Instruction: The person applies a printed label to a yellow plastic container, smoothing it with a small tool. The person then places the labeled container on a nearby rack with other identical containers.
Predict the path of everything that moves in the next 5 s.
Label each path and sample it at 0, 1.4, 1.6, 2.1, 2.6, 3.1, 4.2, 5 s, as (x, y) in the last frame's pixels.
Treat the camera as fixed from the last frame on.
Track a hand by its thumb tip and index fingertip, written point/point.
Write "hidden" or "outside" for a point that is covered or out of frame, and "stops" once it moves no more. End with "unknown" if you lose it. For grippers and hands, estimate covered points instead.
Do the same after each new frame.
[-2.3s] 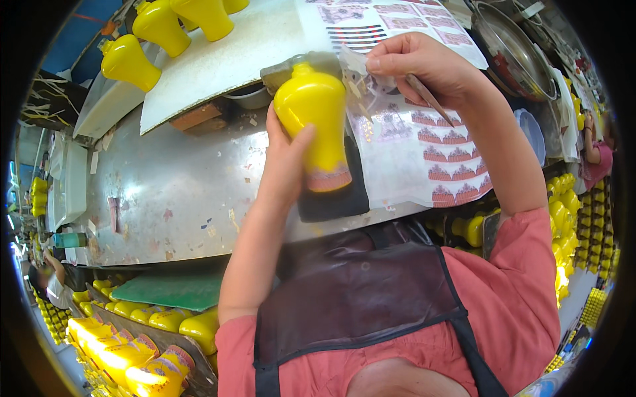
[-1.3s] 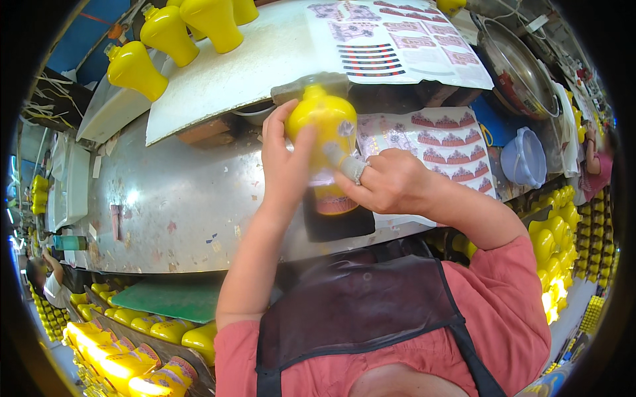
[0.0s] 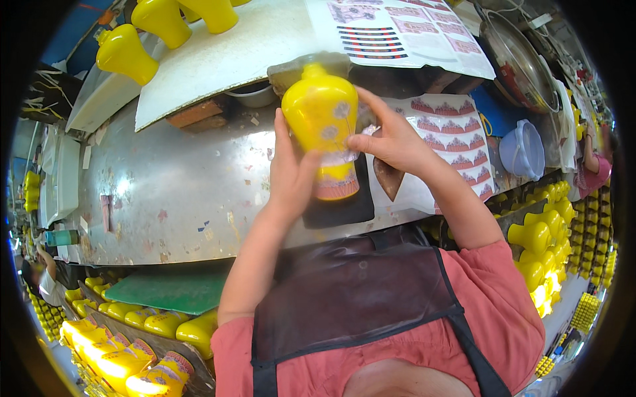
brown flat scraper: (388, 177) (390, 185) (375, 187) (371, 189) (372, 190) (377, 189) (370, 174) (374, 158)
translucent floral decal label: (331, 131) (325, 131) (321, 130) (317, 132) (317, 132) (318, 132) (328, 131) (333, 133)
left hand: (323, 152)/(276, 111) (306, 153)/(278, 116) (313, 147)/(277, 110) (321, 150)/(284, 107) (319, 151)/(284, 108) (322, 154)/(279, 111) (322, 163)/(283, 114) (343, 145)/(287, 95)
right hand: (348, 136)/(354, 81) (357, 146)/(358, 95) (345, 142)/(353, 95) (341, 151)/(350, 97) (342, 152)/(350, 98) (345, 139)/(352, 97) (347, 129)/(354, 81) (338, 119)/(336, 76)

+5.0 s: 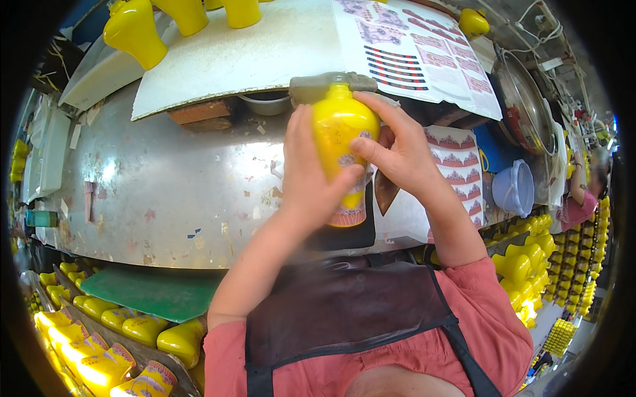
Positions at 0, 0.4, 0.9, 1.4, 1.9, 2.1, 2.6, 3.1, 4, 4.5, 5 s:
brown flat scraper: (386, 189) (387, 187) (382, 208) (382, 208) (382, 207) (391, 198) (391, 189) (391, 185) (363, 189) (348, 191) (363, 209)
translucent floral decal label: (347, 157) (349, 158) (345, 156) (337, 155) (336, 155) (342, 156) (341, 164) (346, 158) (347, 159) (331, 155) (325, 153)
left hand: (353, 169)/(306, 109) (360, 169)/(308, 108) (341, 163)/(298, 110) (337, 163)/(292, 110) (341, 170)/(291, 108) (341, 170)/(301, 105) (348, 160)/(314, 104) (353, 166)/(338, 119) (340, 159)/(305, 102) (322, 131)/(295, 103) (333, 160)/(294, 114)
right hand: (356, 145)/(359, 99) (359, 143)/(359, 98) (357, 176)/(372, 110) (353, 178)/(369, 110) (354, 177)/(370, 110) (367, 158)/(376, 106) (353, 146)/(334, 114) (355, 146)/(335, 111) (365, 135)/(355, 122) (369, 213)/(360, 206) (358, 171)/(371, 130)

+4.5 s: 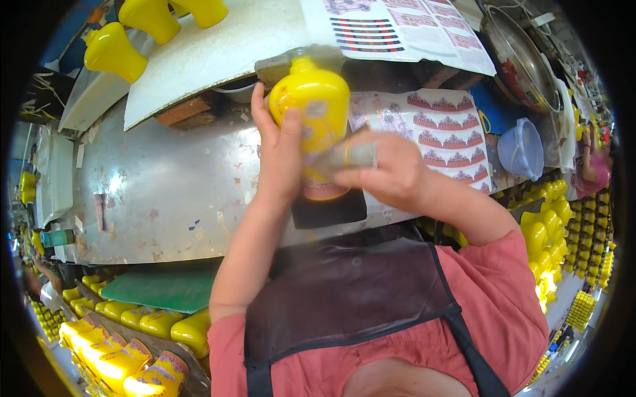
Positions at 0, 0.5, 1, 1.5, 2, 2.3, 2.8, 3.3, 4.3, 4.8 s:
brown flat scraper: (324, 164) (352, 183) (353, 178) (356, 163) (356, 159) (361, 141) (315, 102) (354, 94) (332, 137) (354, 61)
translucent floral decal label: (309, 131) (303, 130) (300, 129) (305, 131) (307, 131) (308, 131) (308, 130) (304, 130) (301, 123) (325, 125)
left hand: (292, 108)/(268, 87) (310, 135)/(267, 97) (325, 137)/(264, 95) (335, 147)/(265, 101) (337, 147)/(271, 96) (339, 146)/(269, 96) (274, 139)/(272, 112) (287, 140)/(270, 111) (297, 130)/(269, 93) (314, 112)/(273, 74)
right hand: (351, 184)/(338, 178) (340, 144)/(351, 101) (335, 135)/(343, 96) (319, 119)/(329, 66) (316, 109)/(328, 75) (333, 81)/(332, 63) (332, 122)/(326, 103) (351, 118)/(347, 98) (336, 138)/(347, 110) (356, 58)/(360, 42)

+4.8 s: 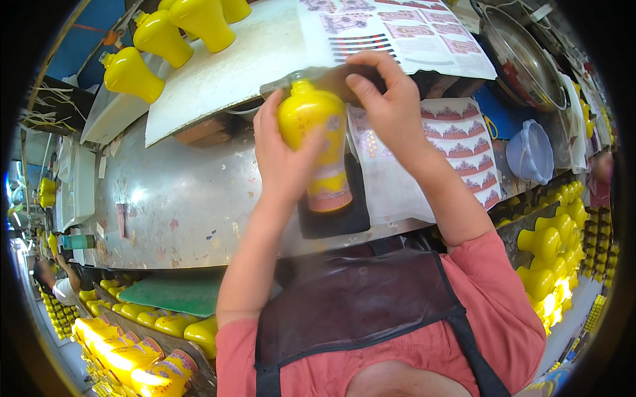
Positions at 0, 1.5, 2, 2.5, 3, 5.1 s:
brown flat scraper: (348, 80) (346, 97) (315, 91) (331, 141) (328, 169) (325, 204)
left hand: (315, 130)/(278, 96) (290, 99)/(296, 97) (292, 112)/(293, 98) (297, 109)/(290, 97) (264, 119)/(289, 104) (249, 123)/(284, 102)
right hand: (349, 77)/(352, 61) (342, 91)/(334, 82) (331, 100)/(320, 85) (346, 167)/(334, 155) (353, 173)/(348, 170) (341, 199)/(330, 197)

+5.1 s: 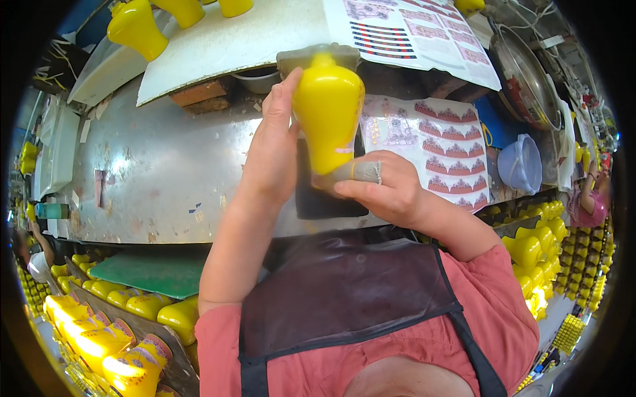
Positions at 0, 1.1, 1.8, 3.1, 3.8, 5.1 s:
yellow vase-shaped bottle: (329, 119) (327, 119) (328, 119) (302, 122) (321, 118) (329, 91)
brown flat scraper: (332, 181) (364, 166) (385, 87) (372, 219) (358, 182) (369, 128)
translucent floral decal label: hidden hidden (327, 120) hidden (309, 123) (334, 92)
left hand: (267, 82)/(300, 72) (273, 79)/(311, 71) (290, 84)/(302, 76) (269, 85)/(306, 82) (270, 96)/(287, 79) (346, 126)/(290, 80)
right hand: (348, 177)/(340, 172) (370, 171)/(370, 164) (393, 88)/(396, 67) (364, 179)/(347, 130) (337, 146)/(357, 93) (340, 98)/(338, 53)

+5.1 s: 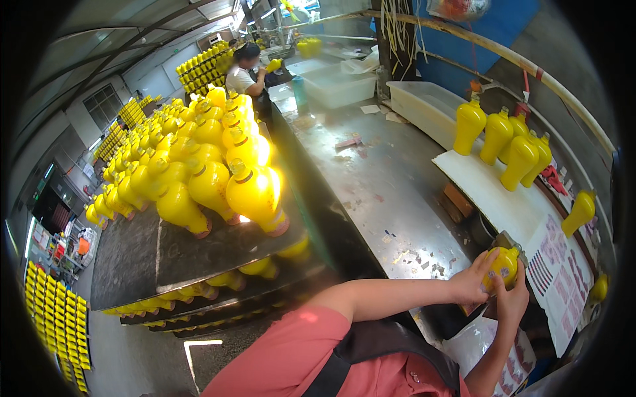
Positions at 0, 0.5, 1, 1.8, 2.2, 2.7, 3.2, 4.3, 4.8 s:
brown flat scraper: (492, 308) (494, 308) (496, 309) (498, 311) (496, 313) (495, 313) (497, 312) (498, 336) (527, 291)
translucent floral decal label: (500, 274) (496, 275) (487, 280) (486, 281) (492, 277) stops
left hand: (484, 296)/(493, 247) (483, 296)/(488, 250) (467, 309)/(481, 271) (459, 316)/(479, 282) (458, 318)/(477, 284) (456, 314)/(475, 280) (434, 290)/(446, 262) (399, 277)/(408, 269) (413, 268)/(422, 254)
right hand: (500, 278)/(520, 258) (500, 280)/(518, 257) (502, 278)/(519, 257) (504, 279)/(521, 259) (503, 282)/(519, 261) (502, 282)/(519, 261) (503, 281)/(520, 261) (520, 297)/(522, 297) (547, 251)/(540, 251)

